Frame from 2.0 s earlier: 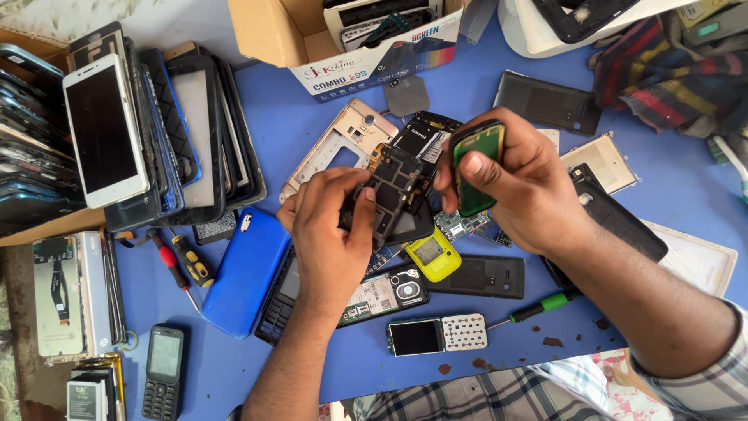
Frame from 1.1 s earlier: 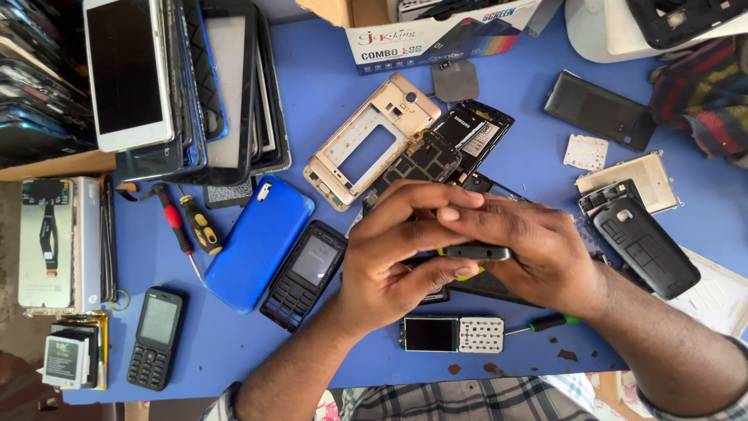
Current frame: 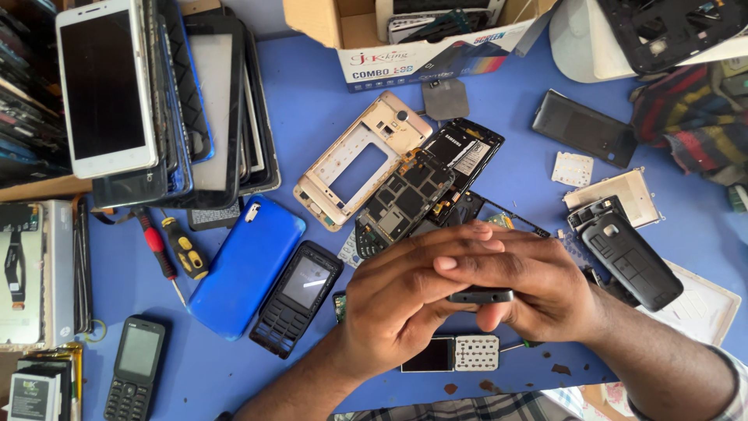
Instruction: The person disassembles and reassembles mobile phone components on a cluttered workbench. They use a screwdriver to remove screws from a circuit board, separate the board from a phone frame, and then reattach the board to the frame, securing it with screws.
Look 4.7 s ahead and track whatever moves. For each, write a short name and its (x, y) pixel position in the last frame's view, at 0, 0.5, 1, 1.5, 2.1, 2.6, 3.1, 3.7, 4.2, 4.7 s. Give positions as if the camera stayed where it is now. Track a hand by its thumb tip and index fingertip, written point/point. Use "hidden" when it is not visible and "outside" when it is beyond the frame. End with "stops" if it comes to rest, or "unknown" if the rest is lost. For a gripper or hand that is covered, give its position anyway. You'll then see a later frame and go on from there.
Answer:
green circuit board in black phone frame: (480, 296) (455, 263) (429, 215) (457, 222) (472, 229) (453, 248) (453, 267) (455, 247) (464, 238) (460, 238)
left hand: (479, 300)/(473, 272) (458, 274)/(439, 260) (380, 208)/(379, 210) (424, 239)/(405, 220) (455, 262)/(443, 220) (476, 277)/(459, 235) (468, 278)/(452, 253) (461, 257)/(446, 237) (435, 242)/(439, 228) (446, 260)/(436, 226)
right hand: (488, 330)/(447, 263) (462, 268)/(438, 238) (469, 259)/(451, 194) (486, 223)/(467, 197) (499, 238)/(475, 186) (467, 265)/(475, 236) (464, 268)/(475, 244) (473, 254)/(472, 238) (489, 225)/(467, 224) (492, 227)/(462, 225)

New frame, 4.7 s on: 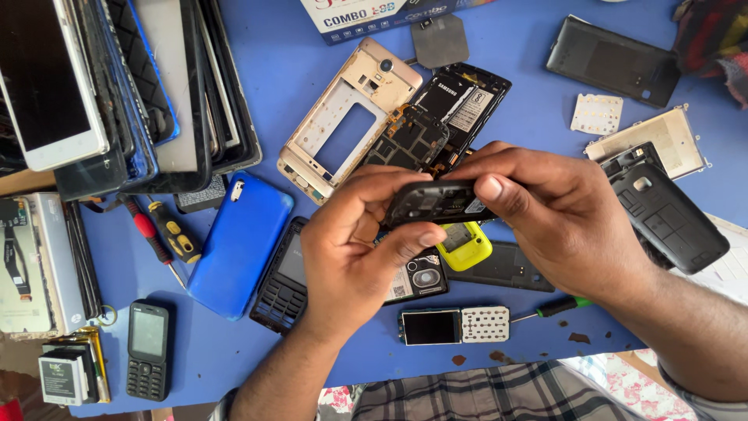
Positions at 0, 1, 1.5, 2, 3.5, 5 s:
green circuit board in black phone frame: (448, 201) (465, 220) (457, 219) (455, 224) (474, 243) (472, 195)
left hand: (429, 227)/(419, 188) (463, 270)/(451, 262) (456, 280)/(446, 264) (455, 274)/(442, 262) (455, 250)/(457, 201) (446, 230)/(446, 214)
right hand: (486, 186)/(453, 185) (463, 332)/(473, 279) (453, 313)/(464, 274) (435, 310)/(456, 265) (483, 233)/(448, 210) (494, 167)/(478, 152)

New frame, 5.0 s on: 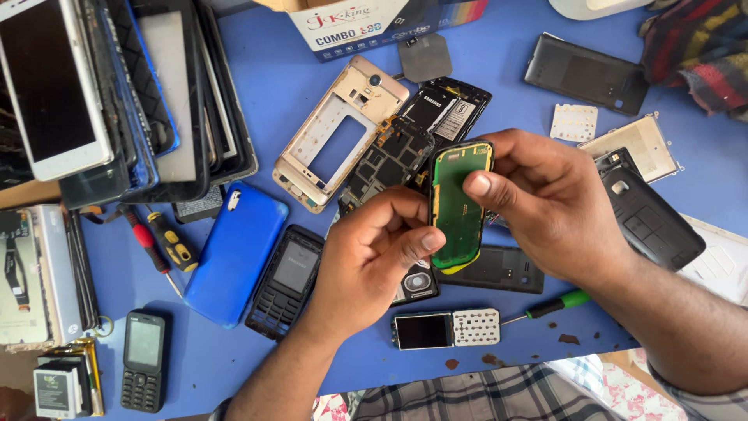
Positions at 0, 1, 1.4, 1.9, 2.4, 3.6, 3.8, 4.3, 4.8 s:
green circuit board in black phone frame: (459, 206) (389, 178) (400, 179) (412, 209) (395, 217) (436, 230) (427, 215) (444, 219) (447, 221)
green and black screwdriver: (547, 306) (547, 306) (547, 306) (539, 309) (555, 297) (502, 245) (515, 257) (495, 242) (503, 244)
left hand: (435, 238)/(435, 224) (388, 217)/(382, 212) (412, 224)/(394, 203) (431, 258)/(405, 137) (412, 261)/(390, 155) (442, 263)/(432, 181) (433, 249)/(421, 174) (454, 264)/(438, 182) (449, 257)/(447, 202)
right hand: (478, 179)/(463, 166) (547, 169)/(523, 115) (597, 339)/(595, 322) (560, 339)/(546, 311) (555, 316)/(568, 303) (505, 250)/(501, 239) (510, 256)/(524, 247) (502, 250)/(511, 241) (514, 249)/(516, 236)

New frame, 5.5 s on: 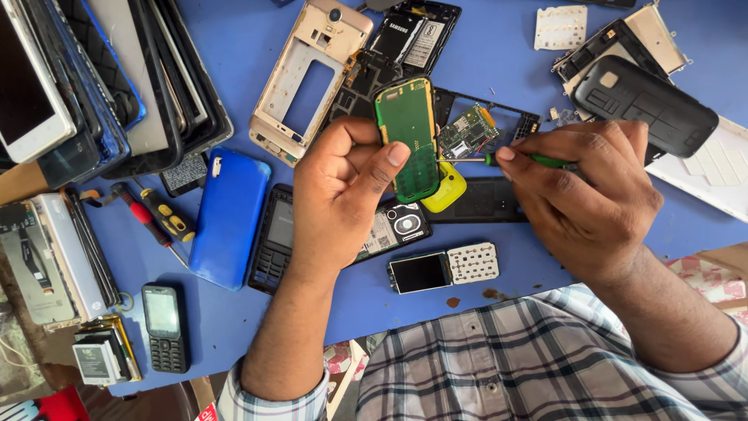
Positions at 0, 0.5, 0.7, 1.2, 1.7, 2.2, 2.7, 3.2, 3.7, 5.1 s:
green circuit board in black phone frame: (409, 138) (421, 142) (420, 148) (428, 163) (436, 180) (434, 182) (422, 165) (436, 143) (445, 165) (449, 166)
green and black screwdriver: (514, 159) (515, 157) (522, 160) (507, 174) (496, 192) (486, 201) (488, 186) (489, 180) (481, 191) (473, 198)
left hand: (398, 152)/(397, 139) (426, 176)/(410, 167) (419, 174)/(404, 167) (409, 169)/(408, 162) (417, 167)/(421, 177) (406, 166)/(423, 181) (390, 158)/(410, 168) (432, 188)/(417, 172) (409, 172)/(413, 174) (418, 173)/(418, 176)
right hand: (506, 159)/(511, 163) (504, 156)/(508, 155) (516, 157)/(514, 152) (535, 162)/(514, 161) (518, 176)/(498, 188) (514, 181)/(491, 190) (508, 176)/(491, 182) (483, 183)/(487, 182) (492, 192)/(492, 183) (469, 213)/(489, 185)

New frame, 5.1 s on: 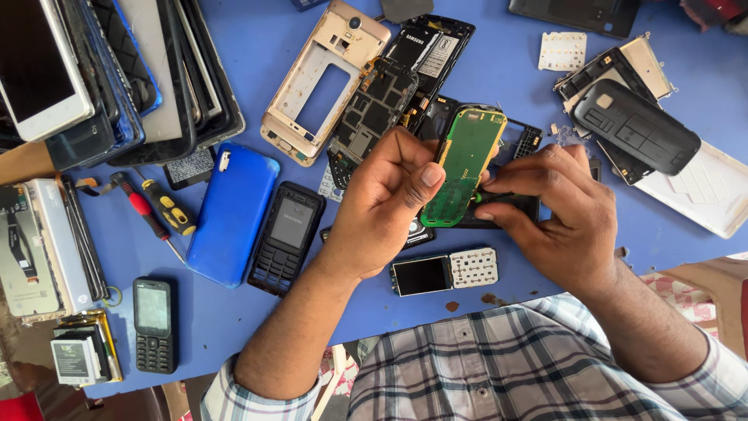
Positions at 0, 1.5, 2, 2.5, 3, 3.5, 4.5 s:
green circuit board in black phone frame: (463, 165) (420, 139) (440, 151) (466, 163) (474, 169) (457, 161) (410, 151)
green and black screwdriver: (482, 198) (472, 208) (497, 223) (502, 221) (508, 221) (498, 223) (484, 207)
left hand: (435, 170)/(431, 174) (403, 176)/(411, 146) (414, 180)/(432, 153) (424, 192)/(455, 167) (425, 188)/(458, 181) (432, 178)/(438, 171) (418, 173)/(381, 78)
right hand: (476, 212)/(498, 186) (480, 219)/(480, 207) (469, 234)/(481, 210) (469, 236)/(476, 212) (469, 235)/(482, 215) (466, 240)/(491, 216) (470, 208)/(485, 183)

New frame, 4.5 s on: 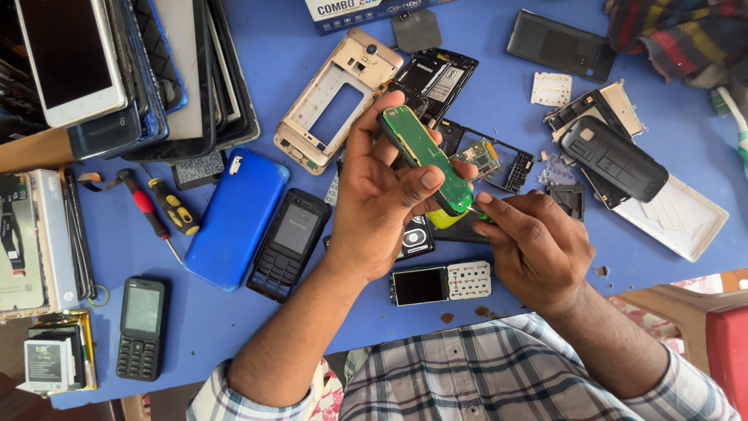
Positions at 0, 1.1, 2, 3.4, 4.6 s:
green circuit board in black phone frame: (425, 160) (438, 190) (455, 188) (440, 184) (448, 170)
green and black screwdriver: (485, 216) (480, 250) (488, 249) (480, 237) (489, 144)
left hand: (435, 177)/(402, 97) (427, 228)/(431, 127) (445, 216)/(455, 124) (429, 212)/(440, 118) (414, 165)/(465, 170)
right hand: (471, 218)/(487, 194) (466, 254)/(478, 230) (469, 261)/(476, 245) (470, 249)/(486, 231) (477, 163)/(492, 127)

